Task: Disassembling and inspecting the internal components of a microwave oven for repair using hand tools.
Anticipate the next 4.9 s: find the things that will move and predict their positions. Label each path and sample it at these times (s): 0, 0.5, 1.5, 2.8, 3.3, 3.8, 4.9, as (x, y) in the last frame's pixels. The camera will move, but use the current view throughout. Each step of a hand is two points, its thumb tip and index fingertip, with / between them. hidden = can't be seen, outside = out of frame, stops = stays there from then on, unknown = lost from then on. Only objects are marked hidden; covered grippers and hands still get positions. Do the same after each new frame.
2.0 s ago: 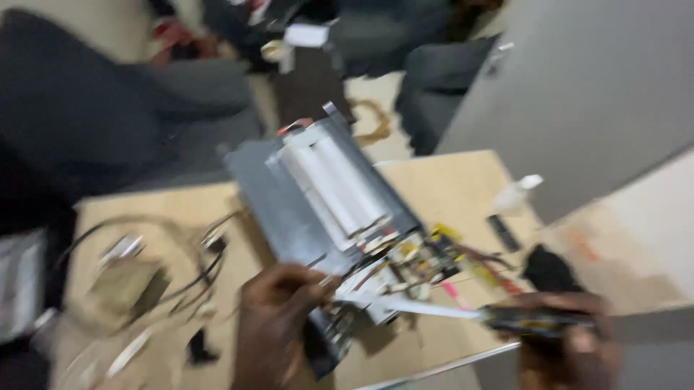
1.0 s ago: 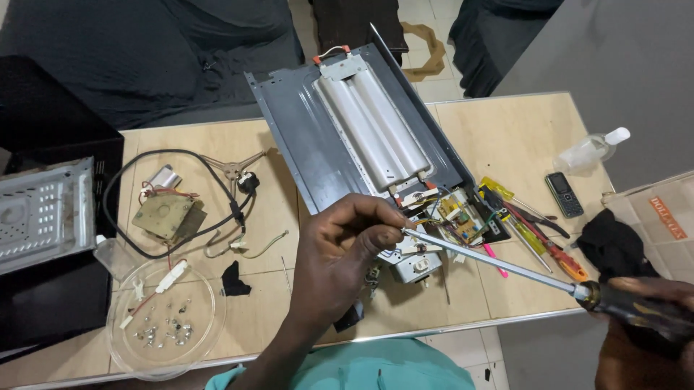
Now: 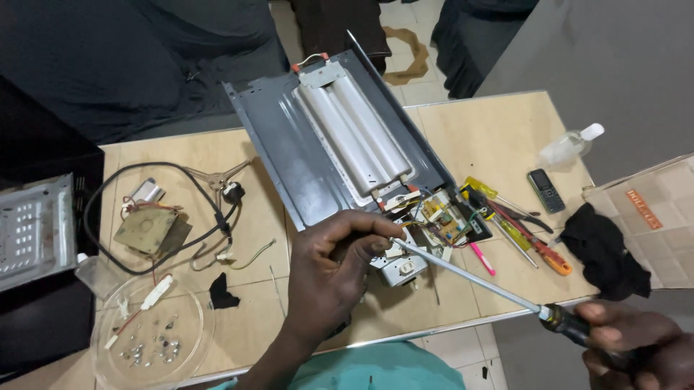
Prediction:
long screwdriver with black and yellow handle: (539, 311) (541, 298) (540, 287) (576, 289) (577, 288) (579, 300) (630, 270)
small silver screw: (394, 239) (399, 242) (409, 248) (423, 240) (449, 243) (450, 241) (485, 203)
left hand: (385, 234)/(398, 230) (384, 234)/(406, 230) (406, 248)/(416, 239) (418, 247)/(421, 226) (440, 238)/(450, 235) (446, 237)/(451, 235) (456, 266)/(438, 206)
right hand: (650, 380)/(632, 366) (600, 339)/(629, 315) (622, 302)/(617, 294) (677, 314)/(665, 299) (663, 306)/(657, 291) (661, 332)/(676, 310) outside/(685, 285)

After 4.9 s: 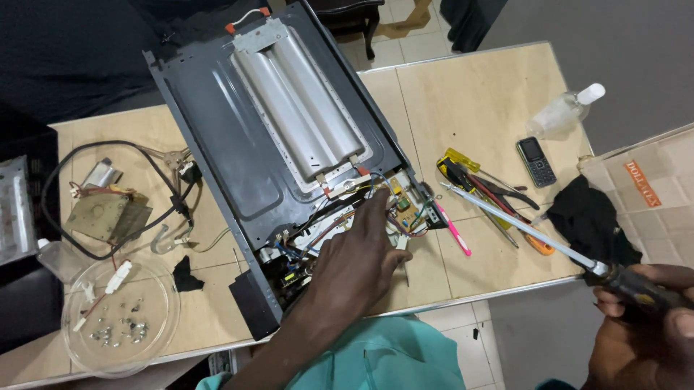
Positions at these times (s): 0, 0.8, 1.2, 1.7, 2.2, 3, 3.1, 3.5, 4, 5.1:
long screwdriver with black and yellow handle: (594, 266) (546, 233) (532, 227) (486, 170) (460, 157) (444, 160) (442, 158) (434, 133) (437, 126) hidden
small silver screw: (445, 185) (408, 188) (403, 188) (384, 173) (378, 171) (372, 171) (372, 171) hidden hidden hidden
left hand: (405, 258)/(386, 192) (403, 260)/(384, 192) (398, 260)/(384, 194) (393, 256)/(385, 196) (393, 253)/(384, 195) (394, 252)/(385, 195) (394, 252)/(385, 195) (381, 254)/(385, 196) (389, 252)/(383, 194) (391, 201)/(389, 153)
right hand: (673, 315)/(655, 285) (626, 255)/(637, 242) (609, 244)/(619, 220) (495, 185)/(542, 130) (462, 169)/(494, 115) (422, 168)/(451, 141) (409, 157)/(444, 139) (410, 124)/(443, 113) (442, 145)/(433, 93) unknown

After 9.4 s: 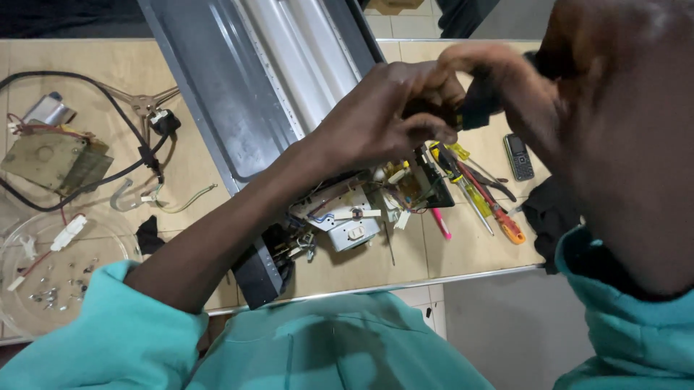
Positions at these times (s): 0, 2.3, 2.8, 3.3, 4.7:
long screwdriver with black and yellow handle: (477, 106) (459, 118) (479, 110) (483, 112) (461, 131)
left hand: (455, 134)/(453, 120) (430, 136)/(439, 146) (426, 129)/(442, 137) (429, 133)/(446, 144) (369, 171)/(405, 156)

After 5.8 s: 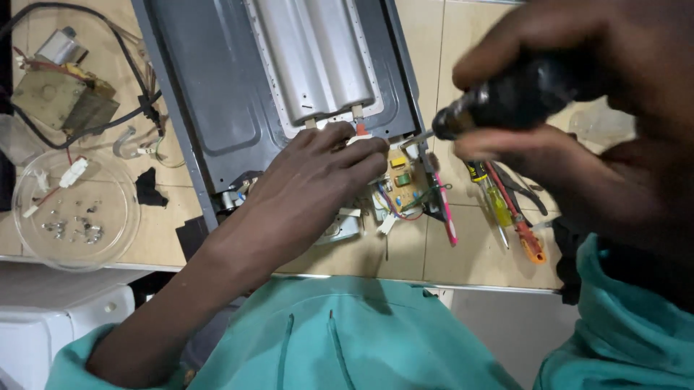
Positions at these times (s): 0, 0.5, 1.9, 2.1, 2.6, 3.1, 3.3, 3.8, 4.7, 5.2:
long screwdriver with black and yellow handle: (483, 108) (617, 93) (409, 235) stops
left hand: (330, 182)/(382, 168) (345, 187)/(390, 166) (308, 356)/(326, 351) (299, 361)/(319, 354) (280, 343)/(307, 332) (415, 221)/(424, 194) (403, 213)/(412, 207) (411, 212)/(423, 198) (422, 220)/(417, 215) (417, 237)/(413, 205)
right hand: (586, 157)/(597, 164) (682, 283)/outside (406, 245)/(406, 249) (404, 242)/(404, 246) (413, 254)/(428, 251) (481, 255)/(489, 257) (482, 248)/(490, 247) (487, 239)/(496, 237) (470, 240)/(482, 239) (468, 241)/(477, 241)

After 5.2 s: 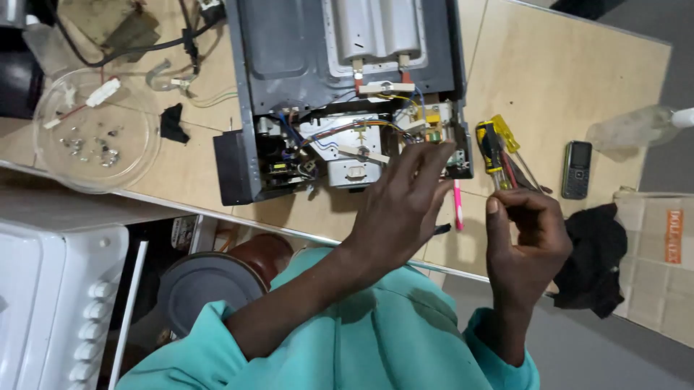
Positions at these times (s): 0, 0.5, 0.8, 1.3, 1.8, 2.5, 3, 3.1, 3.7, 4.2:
left hand: (448, 184)/(453, 147) (321, 224)/(341, 214) (309, 127)/(302, 99) (273, 97)/(283, 91) (287, 101)/(293, 104) (280, 93)/(289, 100) (266, 122)/(284, 96) (263, 118)/(286, 96) (280, 125)/(293, 103) (276, 118)/(289, 104)
right hand: (494, 198)/(502, 200) (462, 210)/(458, 207) (430, 202)/(434, 201) (482, 215)/(484, 205) (416, 186)/(422, 177) (407, 189)/(417, 177) (408, 192)/(415, 180) (407, 191)/(414, 180) (379, 212)/(380, 204) (358, 224)/(360, 207)

